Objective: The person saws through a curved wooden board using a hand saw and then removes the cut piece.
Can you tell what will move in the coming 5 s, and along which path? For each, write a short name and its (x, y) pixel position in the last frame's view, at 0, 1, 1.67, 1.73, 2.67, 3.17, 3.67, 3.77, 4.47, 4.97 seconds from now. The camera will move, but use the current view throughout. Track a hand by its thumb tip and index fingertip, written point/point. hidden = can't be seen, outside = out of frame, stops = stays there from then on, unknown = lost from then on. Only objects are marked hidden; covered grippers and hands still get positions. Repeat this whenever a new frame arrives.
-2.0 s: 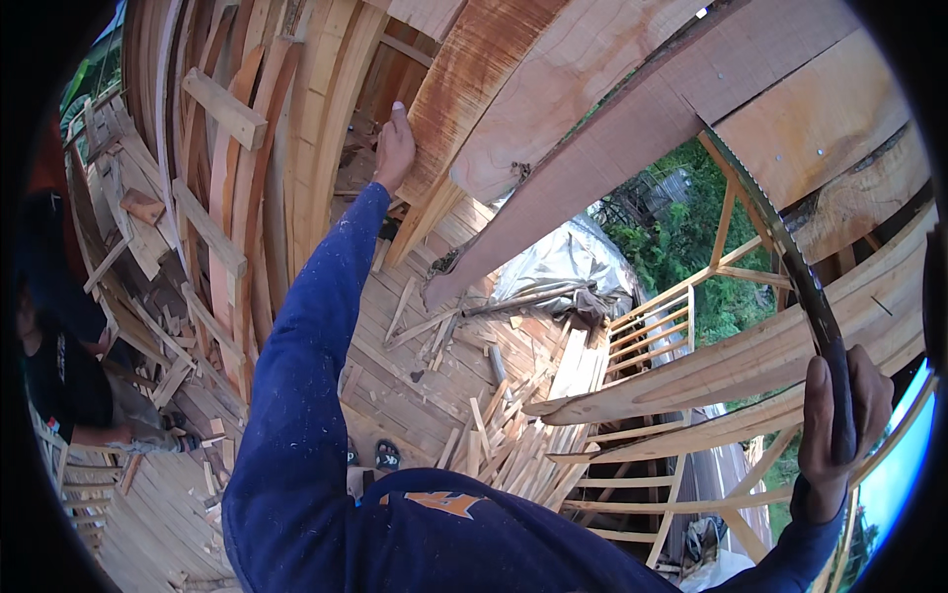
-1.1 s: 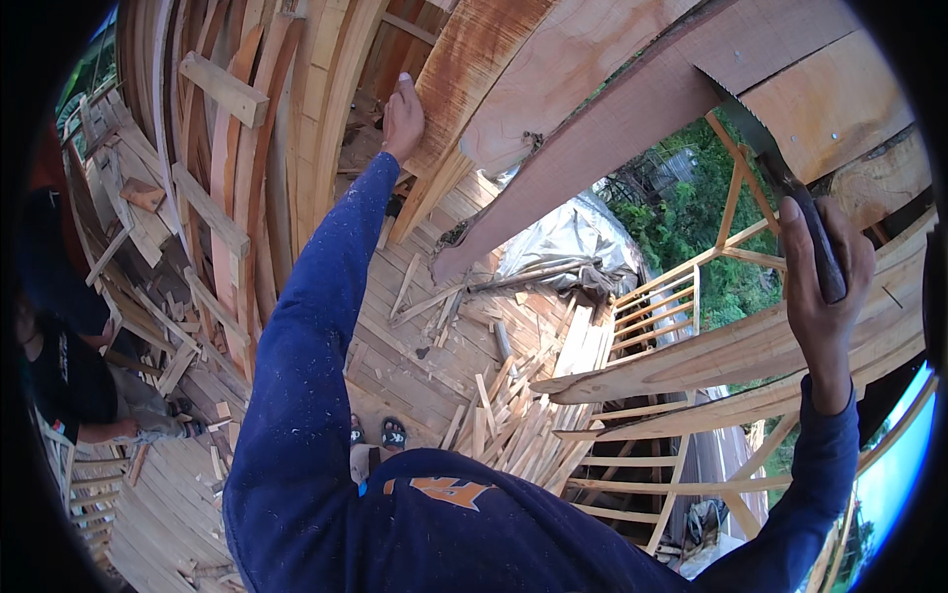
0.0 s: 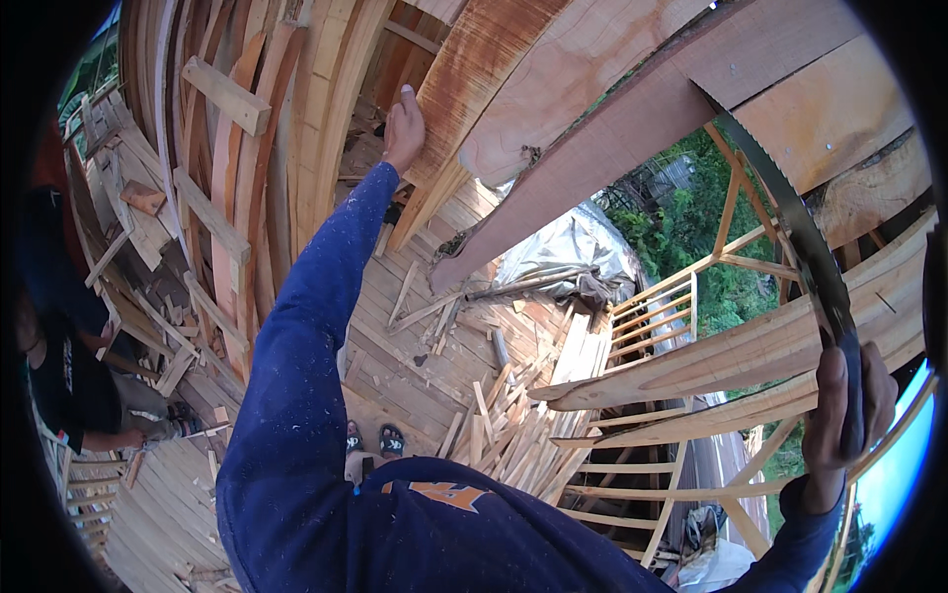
hand saw with wooden handle: (822, 274) (802, 244) (828, 342) (828, 354) (775, 207) (776, 220) (776, 220) (776, 220) (776, 220) (779, 211)
left hand: (408, 83)/(416, 116) (410, 89)/(416, 111) (402, 89)/(407, 108) (408, 90)/(414, 109) (412, 90)/(413, 101) (400, 90)/(406, 102) (364, 91)/(368, 92) (382, 85)/(388, 85) (308, 23)/(321, 2) (783, 306)/(816, 261)
right hand: (831, 344)/(837, 340) (804, 318)/(829, 298) (822, 419)/(829, 415) (821, 470)/(832, 454) (779, 261)/(794, 252) (745, 392)/(837, 404) (463, 492)/(464, 492) (470, 492)/(469, 493) (451, 378)/(453, 366) (507, 234)/(514, 224)

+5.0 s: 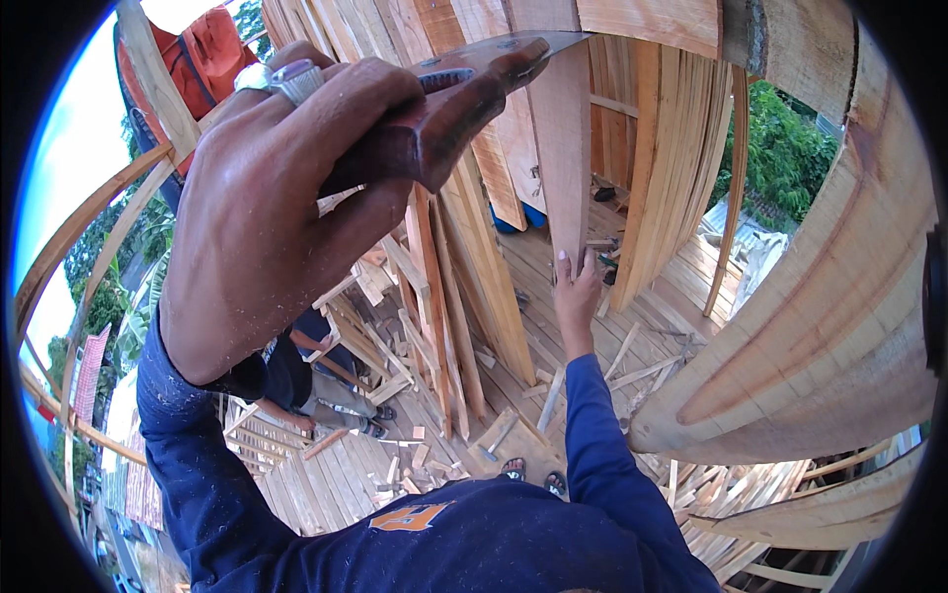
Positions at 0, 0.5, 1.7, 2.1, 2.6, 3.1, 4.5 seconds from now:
hand saw with wooden handle: (467, 82) (428, 75) (395, 84) (268, 197) (240, 276) (129, 544) (399, 161)
left hand: (383, 183)/(405, 98) (376, 151)/(357, 108) (324, 191)/(300, 165) (156, 411)/(135, 373) (187, 429)/(154, 396) unknown
right hand: (566, 256)/(585, 248) (567, 258)/(578, 251) (556, 248)/(562, 250) (552, 249)/(561, 251) (495, 344)/(536, 292) (210, 578)/(135, 578) (156, 469)/outside

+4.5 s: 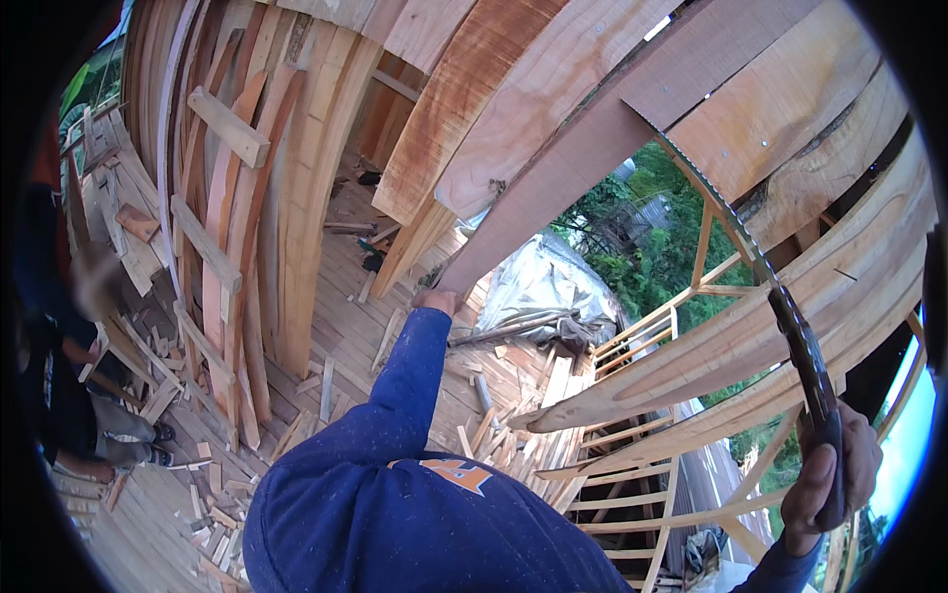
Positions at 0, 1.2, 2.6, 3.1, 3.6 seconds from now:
hand saw with wooden handle: (779, 299) (714, 164) (760, 177) (759, 194) (767, 209)
left hand: (455, 315)/(449, 312) (428, 307)/(438, 302) (433, 312)/(449, 306) (422, 309)/(436, 301) (424, 307)/(436, 297)
right hand: (828, 455)/(831, 419) (746, 210)/(758, 231) (836, 283)/(833, 271) (807, 273)/(811, 283) (846, 324)/(842, 296)

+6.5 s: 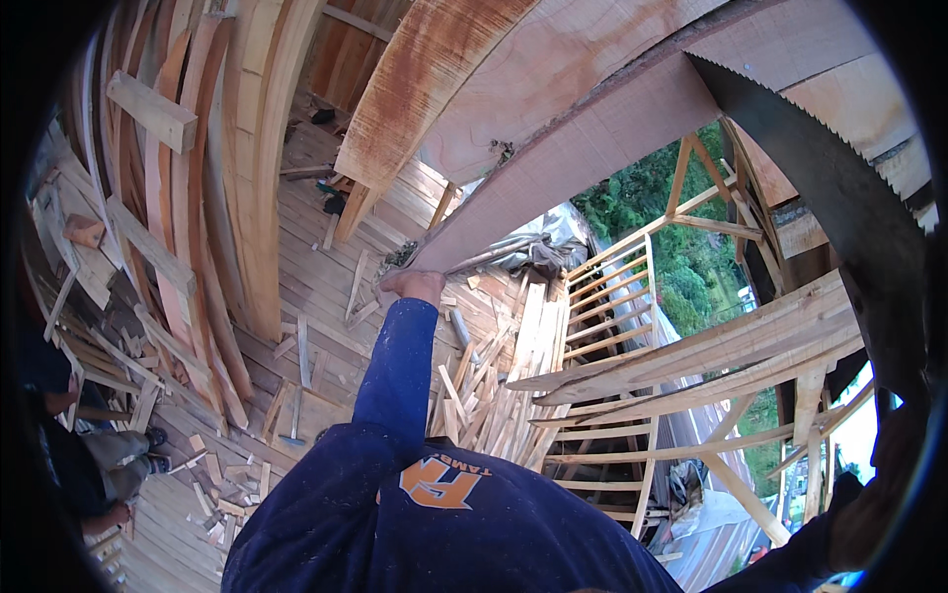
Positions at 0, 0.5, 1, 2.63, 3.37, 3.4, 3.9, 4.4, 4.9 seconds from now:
hand saw with wooden handle: hidden (871, 191) (851, 205) (660, 358) (835, 321) (842, 323) (855, 325) (851, 370) (849, 357)
tapered pinkish board end with bark edge: (555, 166) (555, 166) (555, 166) (106, 495) (222, 468) (223, 472) (226, 450) (235, 474) (247, 481)
left hand: (412, 302)/(401, 290) (401, 307)/(394, 285) (361, 286)/(378, 271) unknown

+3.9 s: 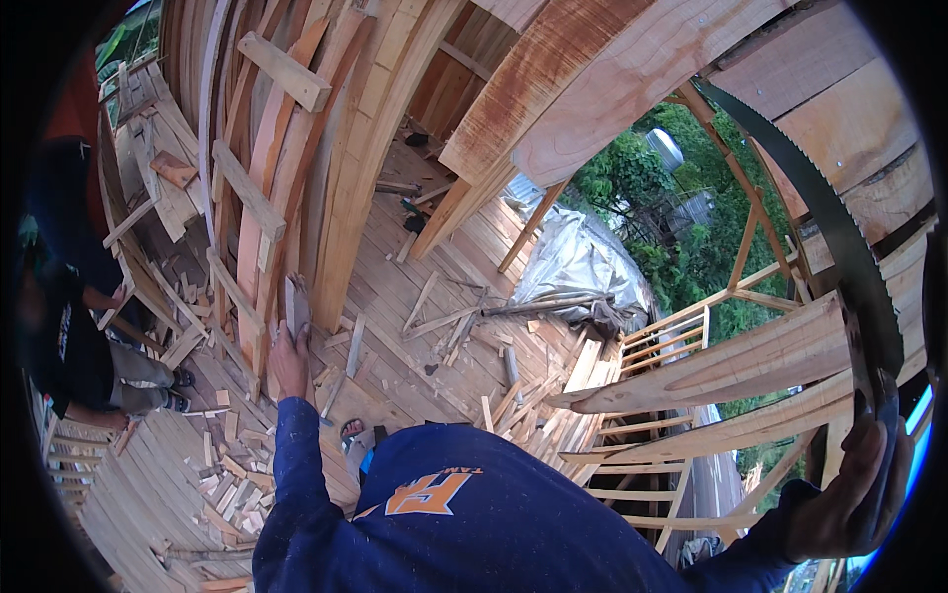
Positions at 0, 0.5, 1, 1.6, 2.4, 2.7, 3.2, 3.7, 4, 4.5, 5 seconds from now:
hand saw with wooden handle: (862, 274) (853, 283) (859, 298) (915, 314) (664, 301) (488, 360) (447, 403) (451, 401) (429, 398) (395, 365) (377, 369)
tapered pinkish board end with bark edge: (296, 307) (292, 331) (295, 349) (296, 369) (295, 401) (294, 422) (279, 451) (276, 520) (268, 533) (304, 536) hidden
left hand: (301, 329)/(282, 321) (302, 330)/(283, 321) (299, 350)/(279, 339) (305, 354)/(285, 346) (302, 397)/(283, 390) (299, 433)/(287, 427) (282, 459)/(277, 460) (270, 543)/(279, 547) (289, 562)/(293, 565) (353, 402)/(375, 413) (399, 390)/(407, 384)
right hand: (882, 407)/(886, 379) (859, 364)/(873, 347) (861, 425)/(873, 395) (870, 428)/(889, 399) (651, 296)/(666, 314) (502, 362)/(514, 368) (460, 396)/(470, 401) (465, 395)/(469, 395) (446, 392)/(453, 397) (454, 353)/(456, 365) (446, 378)/(437, 384)

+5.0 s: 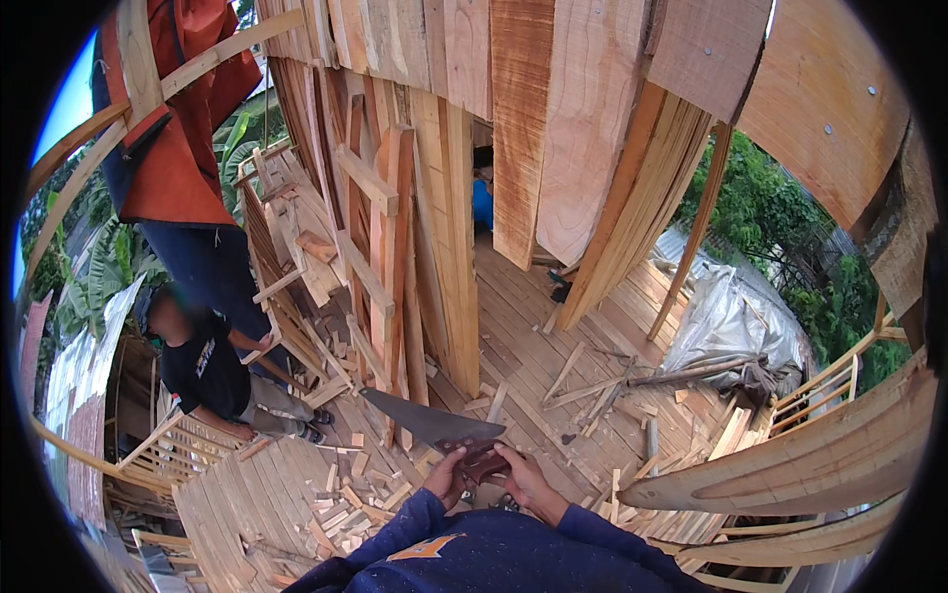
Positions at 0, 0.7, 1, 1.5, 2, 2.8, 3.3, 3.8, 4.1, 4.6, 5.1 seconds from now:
hand saw with wooden handle: (444, 430) (484, 466) (511, 459) (529, 397) (483, 309) (552, 470) (527, 504) (499, 478) (511, 466) (624, 303) (693, 281)
left hand: (463, 450)/(476, 448) (492, 473)/(482, 479) (492, 465)/(483, 466) (465, 470)/(489, 444) (264, 499)/(264, 504) outside unknown
right hand: (501, 448)/(495, 451) (476, 495)/(483, 482) (489, 492)/(492, 478) (577, 391)/(560, 376) (660, 273)/(618, 167) (709, 233)/(670, 148) (684, 190)/(679, 103) (626, 198)/(683, 123) (625, 206)/(677, 141) (695, 156)/(666, 105) (705, 220)/(683, 141)

